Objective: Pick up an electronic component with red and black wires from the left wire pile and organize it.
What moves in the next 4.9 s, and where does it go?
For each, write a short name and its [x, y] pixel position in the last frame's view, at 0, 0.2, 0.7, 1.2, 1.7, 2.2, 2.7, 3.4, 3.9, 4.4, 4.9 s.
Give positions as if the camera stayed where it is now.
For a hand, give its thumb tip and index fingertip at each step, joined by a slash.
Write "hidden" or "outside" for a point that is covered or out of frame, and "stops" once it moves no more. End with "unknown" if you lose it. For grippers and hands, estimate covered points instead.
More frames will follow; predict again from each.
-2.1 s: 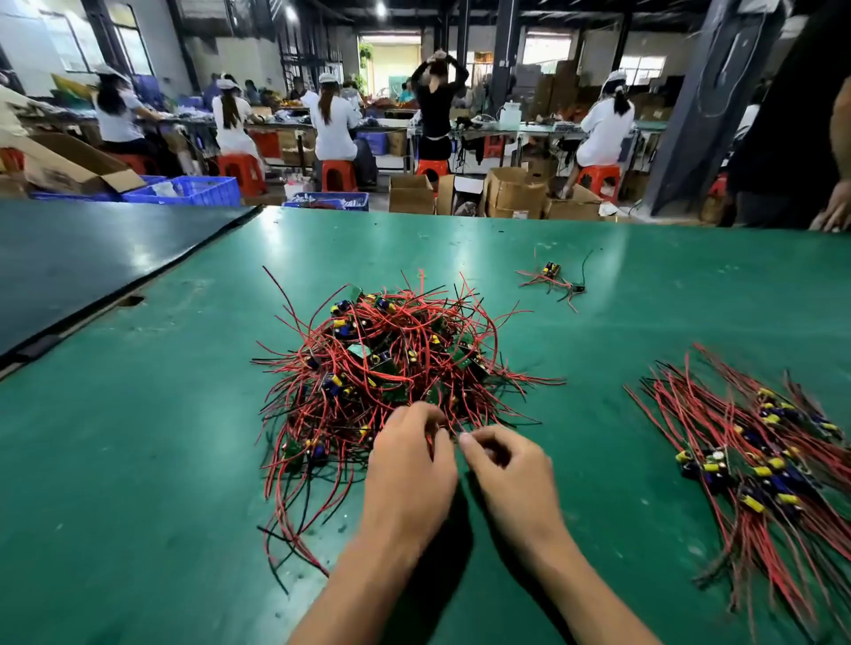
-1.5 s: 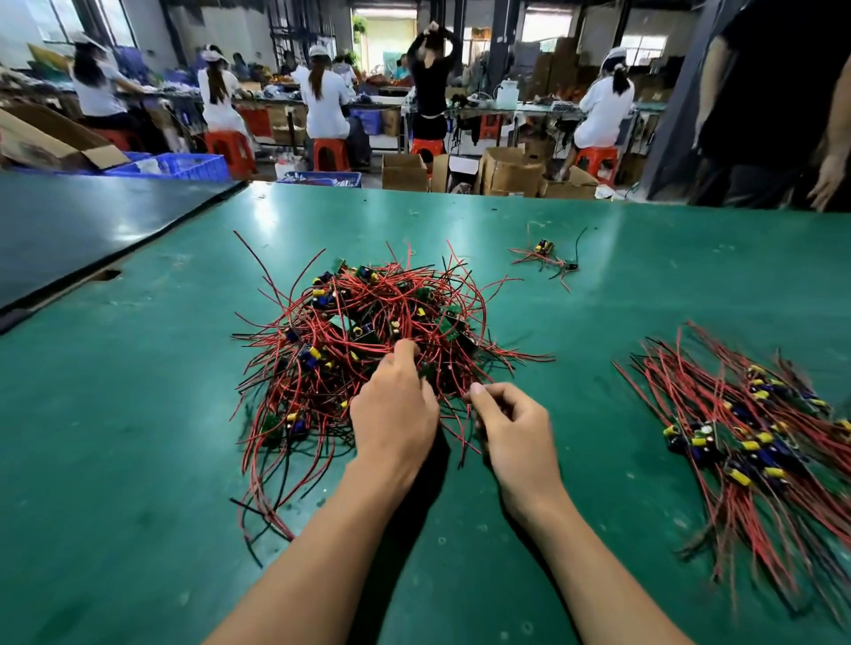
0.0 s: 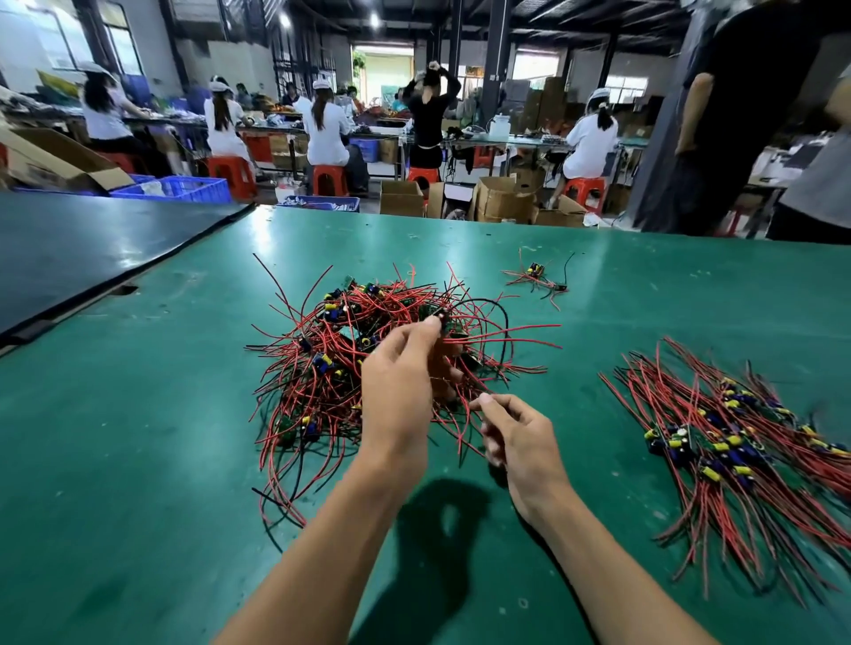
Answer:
small blue and yellow circuit board with red and black wires: [435, 321] [446, 401] [470, 420] [488, 435] [471, 464] [474, 478] [454, 464] [461, 485] [454, 475] [458, 480] [458, 488]
left hand: [432, 329]/[447, 340] [444, 387]/[463, 404] [462, 408]/[484, 431] [484, 449]/[491, 435] [487, 444]/[491, 446] [492, 455]/[500, 459] [474, 429]/[484, 442] [489, 452]/[498, 466] [482, 436]/[488, 450] [489, 445]/[496, 459] [493, 453]/[500, 464]
right hand: [479, 398]/[472, 407] [485, 400]/[469, 395] [483, 399]/[470, 399] [496, 387]/[490, 410] [470, 406]/[480, 431] [508, 380]/[511, 411] [470, 416]/[458, 419] [518, 385]/[525, 410] [479, 404]/[469, 426] [528, 385]/[518, 397] [519, 393]/[527, 411]

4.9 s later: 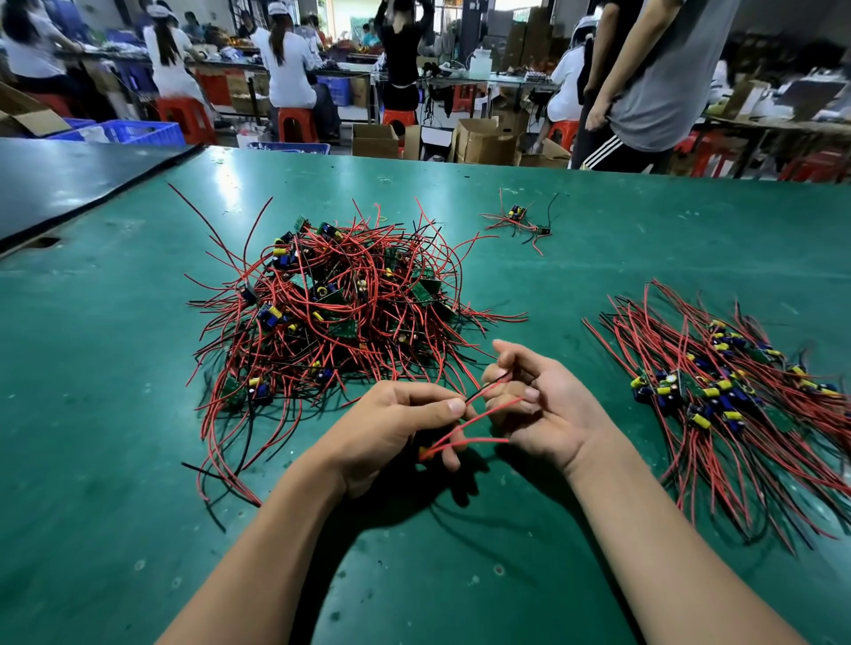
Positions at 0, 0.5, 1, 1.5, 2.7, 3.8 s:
small blue and yellow circuit board with red and black wires: [427, 447] [437, 395] [449, 368] [462, 396] [450, 429] hidden
left hand: [466, 407]/[474, 419] [415, 346]/[424, 352] [436, 375]/[437, 359] [472, 402]/[456, 388] [460, 398]/[467, 420] [457, 407]/[466, 421]
right hand: [495, 340]/[505, 360] [444, 379]/[436, 394] [449, 352]/[443, 359] [448, 357]/[437, 368] [466, 352]/[454, 369] [499, 336]/[485, 351]

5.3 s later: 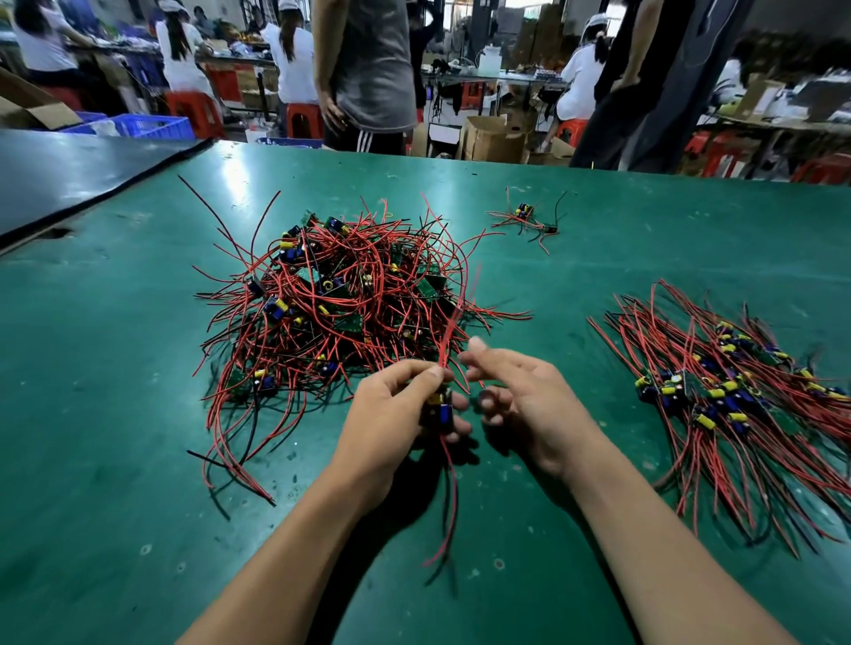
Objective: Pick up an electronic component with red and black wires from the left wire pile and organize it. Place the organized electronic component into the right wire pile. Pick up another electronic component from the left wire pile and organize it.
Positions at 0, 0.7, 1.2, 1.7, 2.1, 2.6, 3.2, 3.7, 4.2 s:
small blue and yellow circuit board with red and black wires: [440, 408] [433, 379] [560, 350] [521, 380] [597, 377] [617, 382] stops
small blue and yellow circuit board with red and black wires: hidden hidden hidden hidden hidden [446, 309] [452, 311] [479, 313] [423, 380]
left hand: [438, 370]/[450, 379] [413, 354]/[418, 361] [413, 363]/[409, 361] [424, 368]/[426, 371] [420, 367]/[426, 372] [421, 368]/[428, 372] [416, 356]/[420, 363] [421, 344]/[429, 364] [406, 358]/[426, 359]
right hand: [465, 345]/[454, 369] [428, 396]/[438, 370] [545, 350]/[557, 351] [490, 374]/[512, 374] [505, 381]/[525, 380] [517, 367]/[547, 347] [441, 318]/[446, 305] [479, 325]/[481, 326] [453, 383]/[449, 388]

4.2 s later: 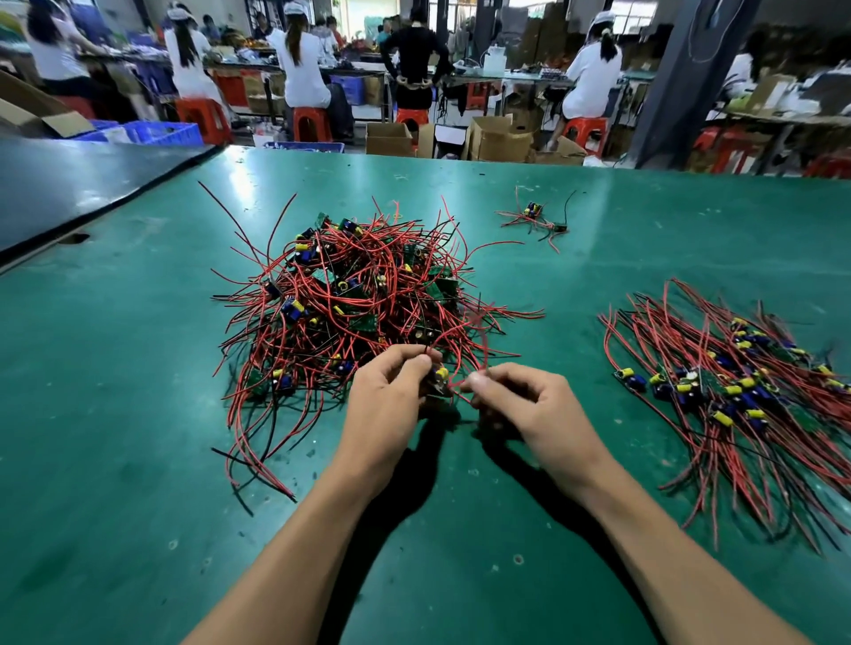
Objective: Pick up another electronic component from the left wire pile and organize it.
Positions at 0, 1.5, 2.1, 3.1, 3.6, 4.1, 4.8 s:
small blue and yellow circuit board with red and black wires: [439, 379] [465, 441] [470, 443] [467, 449] [461, 455] [458, 430] [456, 400]
left hand: [421, 357]/[440, 358] [493, 404]/[503, 428] [484, 393]/[493, 420] [487, 408]/[486, 433] [497, 424]/[501, 437] [480, 394]/[486, 403] [447, 357]/[454, 363]
right hand: [468, 381]/[464, 387] [506, 358]/[504, 356] [470, 375]/[466, 401] [469, 376]/[472, 406] [539, 336]/[535, 359] [546, 325]/[526, 360] [463, 401]/[477, 392]

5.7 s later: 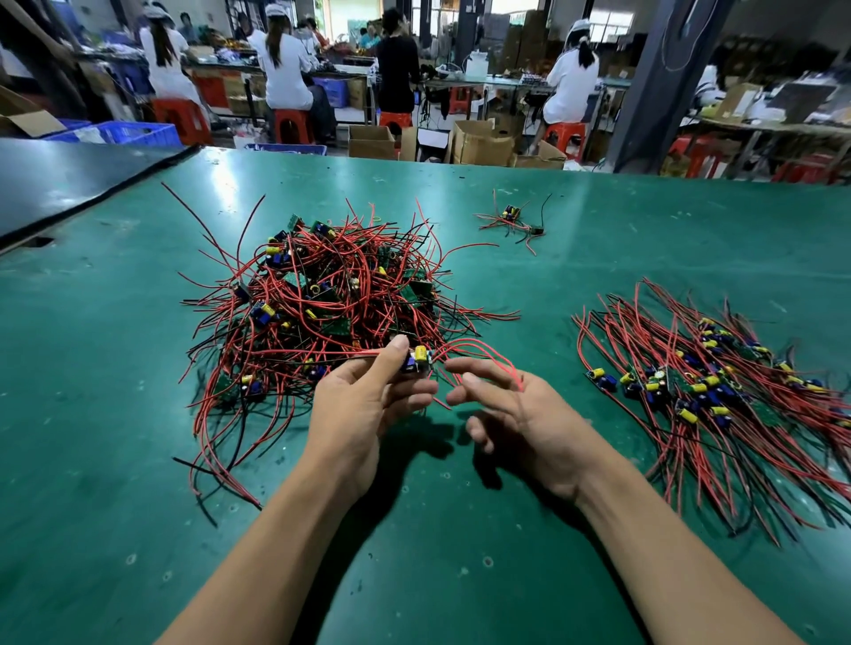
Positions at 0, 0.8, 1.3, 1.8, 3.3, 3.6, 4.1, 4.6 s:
small blue and yellow circuit board with red and black wires: [415, 359] [460, 412] [458, 426] [447, 432] [459, 456] [459, 457] [446, 451] [452, 462]
left hand: [408, 342]/[415, 358] [463, 390]/[475, 386] [471, 399]/[478, 404] [467, 402]/[473, 410] [486, 421]/[488, 437] [485, 421]/[487, 437] [476, 416]/[479, 433] [487, 432]/[490, 448]
right hand: [463, 369]/[442, 369] [453, 375]/[443, 370] [469, 352]/[471, 380] [466, 359]/[455, 376] [520, 335]/[507, 359] [537, 324]/[513, 358] [502, 344]/[485, 356] [524, 325]/[511, 356]

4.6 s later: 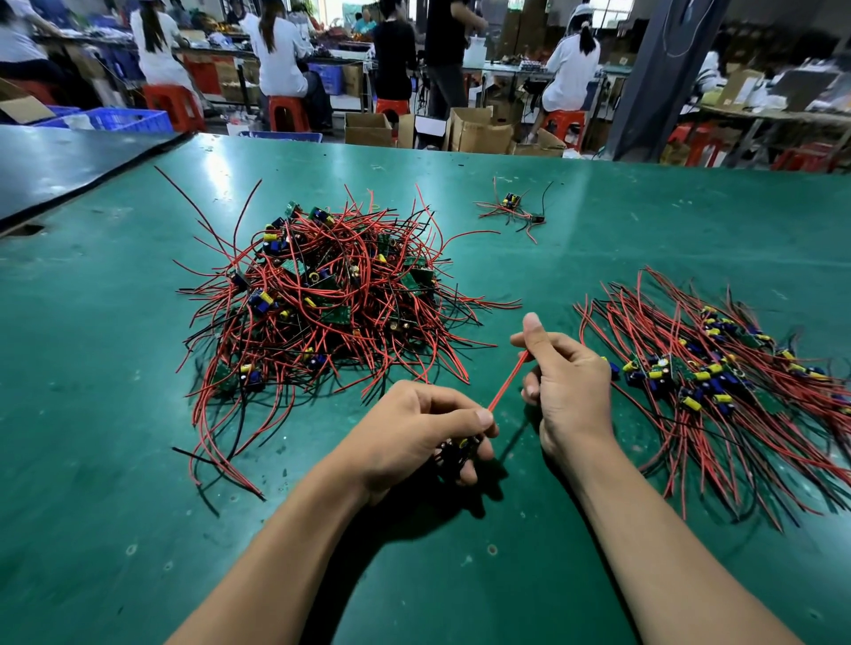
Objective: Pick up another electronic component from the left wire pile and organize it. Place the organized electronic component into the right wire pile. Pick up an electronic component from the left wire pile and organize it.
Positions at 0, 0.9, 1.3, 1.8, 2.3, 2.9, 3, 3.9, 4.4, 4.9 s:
small blue and yellow circuit board with red and black wires: [456, 452] [449, 409] [520, 388] [607, 362] stops
small blue and yellow circuit board with red and black wires: hidden hidden hidden hidden hidden [465, 363] [499, 338] [472, 366] [456, 357] [481, 372]
left hand: [490, 422]/[493, 438] [396, 323]/[451, 339] [432, 367]/[443, 353] [420, 368]/[409, 319] [432, 371]/[440, 358] [515, 414]/[525, 396] [500, 398]/[505, 384] [463, 362]/[494, 382] [447, 347]/[457, 391] [476, 370]/[486, 398]
right hand: [527, 314]/[514, 344] [433, 380]/[457, 358] [524, 373]/[530, 348] [507, 364]/[528, 348] [488, 367]/[504, 348] [484, 346]/[472, 345] [522, 322]/[502, 327] [473, 353]/[455, 336] [466, 383]/[448, 335] [491, 332]/[471, 346]

